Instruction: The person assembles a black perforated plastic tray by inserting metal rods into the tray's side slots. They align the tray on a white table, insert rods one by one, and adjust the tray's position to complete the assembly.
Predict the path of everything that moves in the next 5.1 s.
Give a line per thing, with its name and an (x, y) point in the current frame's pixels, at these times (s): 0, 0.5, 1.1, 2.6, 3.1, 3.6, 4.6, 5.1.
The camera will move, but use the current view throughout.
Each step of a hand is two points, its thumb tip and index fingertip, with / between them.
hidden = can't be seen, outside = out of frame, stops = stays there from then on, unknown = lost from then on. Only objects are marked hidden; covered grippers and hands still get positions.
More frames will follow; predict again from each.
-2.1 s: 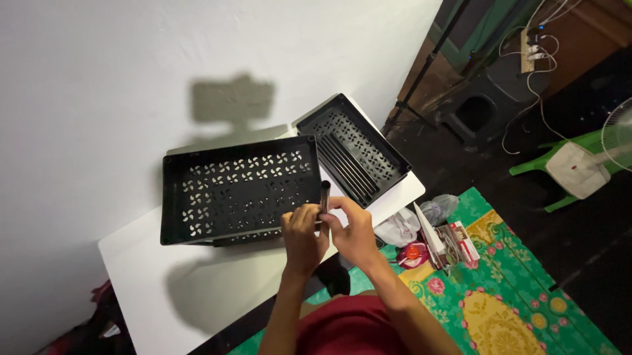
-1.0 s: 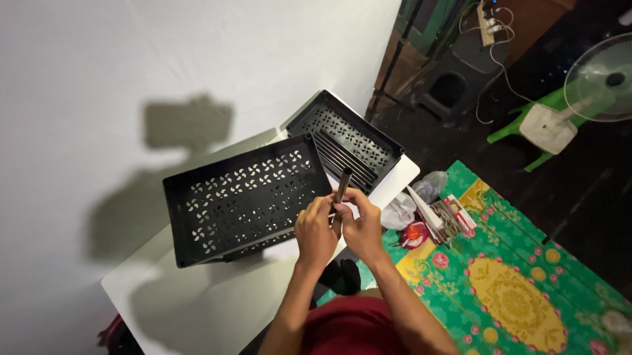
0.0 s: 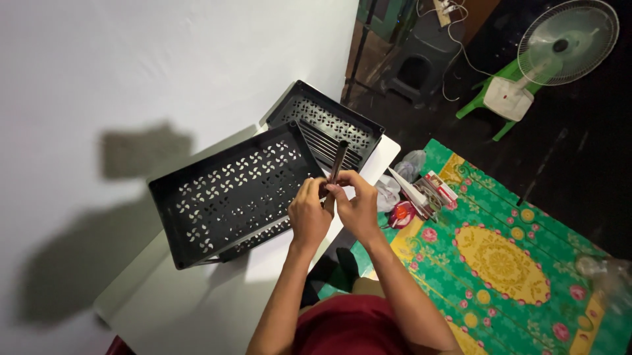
black perforated tiered tray rack: (235, 195) (231, 198) (235, 198) (246, 186) (245, 185) (246, 186) (240, 187) (236, 191)
black metal rod: (336, 168) (337, 165) (336, 168) (332, 172) (326, 178) (326, 178) (324, 172) (323, 171)
right hand: (330, 183)/(334, 177) (329, 186)/(327, 177) (328, 189)/(329, 176) (333, 182)/(333, 173) (328, 187)/(323, 177) (321, 187)/(321, 180) (330, 184)/(324, 171) (326, 184)/(327, 174)

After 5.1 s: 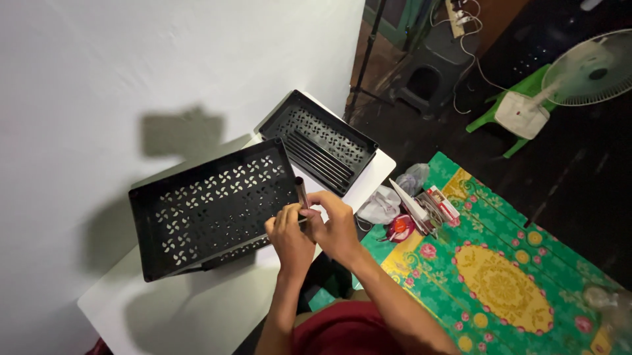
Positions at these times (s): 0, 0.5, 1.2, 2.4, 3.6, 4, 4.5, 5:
black metal rod: (302, 196) (312, 200) (316, 198) (313, 203) (304, 192) (297, 201) (311, 196) (314, 199)

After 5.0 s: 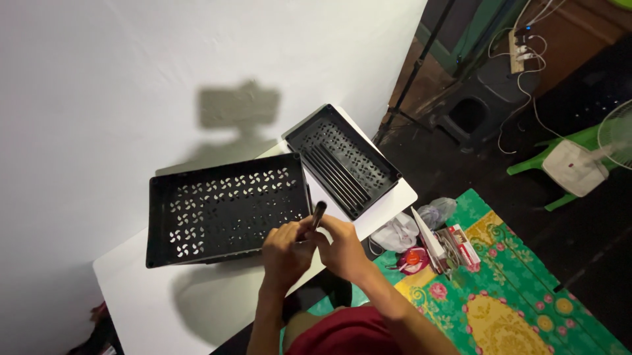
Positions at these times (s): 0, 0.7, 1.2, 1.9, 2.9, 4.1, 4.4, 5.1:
black perforated tiered tray rack: (230, 210) (221, 214) (220, 214) (227, 210) (238, 226) (209, 244) (198, 243) (197, 237)
black metal rod: (315, 219) (301, 230) (324, 217) (381, 189) hidden hidden hidden hidden
left hand: (310, 236)/(306, 232) (311, 237)/(305, 236) (314, 235)/(308, 232) (307, 267)/(298, 265) (300, 290)/(292, 281) (263, 272)/(262, 289) (254, 276)/(251, 291) (248, 282)/(239, 297)
right hand: (312, 233)/(304, 220) (301, 236)/(299, 226) (308, 232)/(308, 221) (387, 229)/(384, 222) (365, 190)/(371, 183) (282, 284)/(279, 283) (275, 290)/(271, 295) (272, 300)/(269, 278)

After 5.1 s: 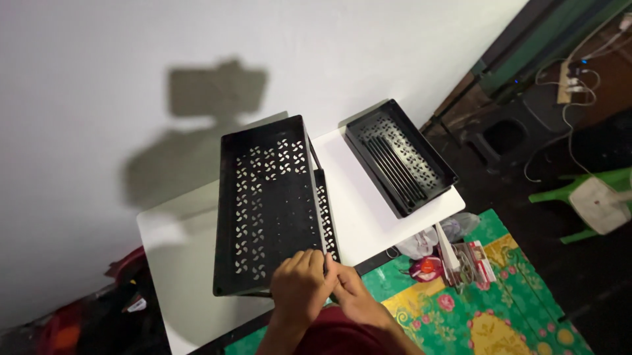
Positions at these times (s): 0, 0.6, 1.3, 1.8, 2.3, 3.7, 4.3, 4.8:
black perforated tiered tray rack: (270, 205) (269, 206) (276, 204) (289, 198) (296, 199) (303, 189) stops
left hand: (329, 257)/(320, 269) (325, 265)/(313, 276) (355, 259)/(343, 256) (369, 247)/(359, 245) (372, 245)/(361, 248) (378, 235)/(366, 239) (377, 238)/(365, 242) (371, 240)/(360, 246)
right hand: (328, 278)/(324, 257) (318, 285)/(312, 282) (345, 262)/(334, 256) (357, 247)/(346, 239) (358, 253)/(359, 252) (369, 233)/(363, 223) (368, 240)/(361, 237) (365, 242)/(355, 228)

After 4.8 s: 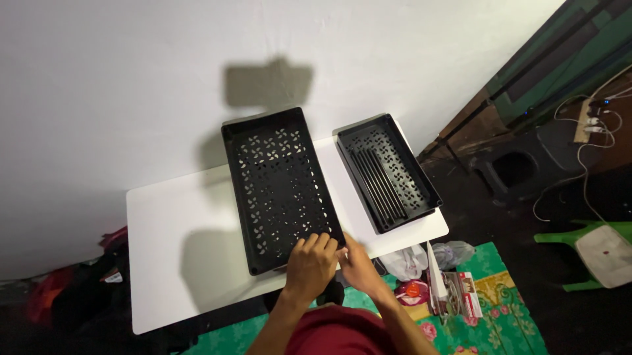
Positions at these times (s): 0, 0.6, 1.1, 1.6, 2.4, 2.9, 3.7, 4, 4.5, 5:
black perforated tiered tray rack: (281, 188) (285, 184) (284, 185) (288, 185) (273, 193) (270, 198) (266, 205) (266, 199) (264, 197) (261, 193)
left hand: (342, 250)/(330, 254) (342, 250)/(330, 249) (336, 252)/(326, 247) (304, 264)/(294, 261) (319, 263)/(313, 270) (324, 263)/(318, 269) (322, 292)/(312, 280) (322, 286)/(312, 280) (323, 286)/(315, 277) (310, 282)/(304, 279)
right hand: (339, 252)/(332, 235) (339, 246)/(334, 241) (337, 250)/(335, 238) (340, 245)/(339, 238) (348, 230)/(343, 218) (348, 226)/(343, 211) (353, 213)/(347, 205) (345, 208)/(346, 200) (333, 272)/(321, 252) (334, 265)/(338, 243)

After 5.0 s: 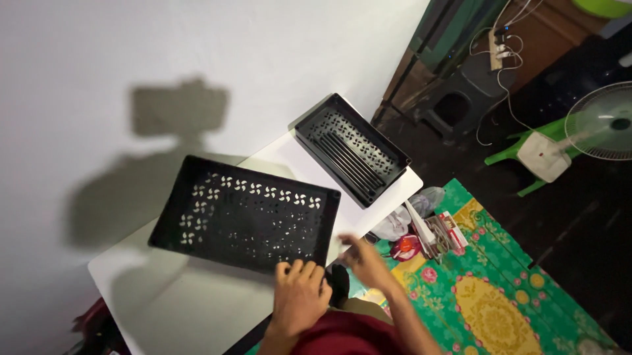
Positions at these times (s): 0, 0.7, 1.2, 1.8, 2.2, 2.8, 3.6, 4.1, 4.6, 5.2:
black perforated tiered tray rack: (247, 215) (251, 223) (258, 223) (271, 215) (273, 214) (271, 218) (264, 214) (252, 214) (250, 211) (255, 204)
left hand: (326, 281)/(319, 281) (336, 261)/(326, 261) (344, 254)/(333, 255) (357, 242)/(346, 246) (359, 240)/(347, 243) (360, 246)/(349, 248) (348, 255)/(338, 256) (324, 260)/(315, 265) (317, 261)/(309, 265) (320, 263)/(311, 259)
right hand: (340, 257)/(337, 235) (334, 260)/(327, 256) (336, 265)/(325, 255) (348, 245)/(333, 245) (345, 252)/(341, 246) (334, 262)/(336, 255) (329, 270)/(325, 265) (307, 272)/(308, 269) (302, 277)/(305, 262) (299, 273)/(312, 249)

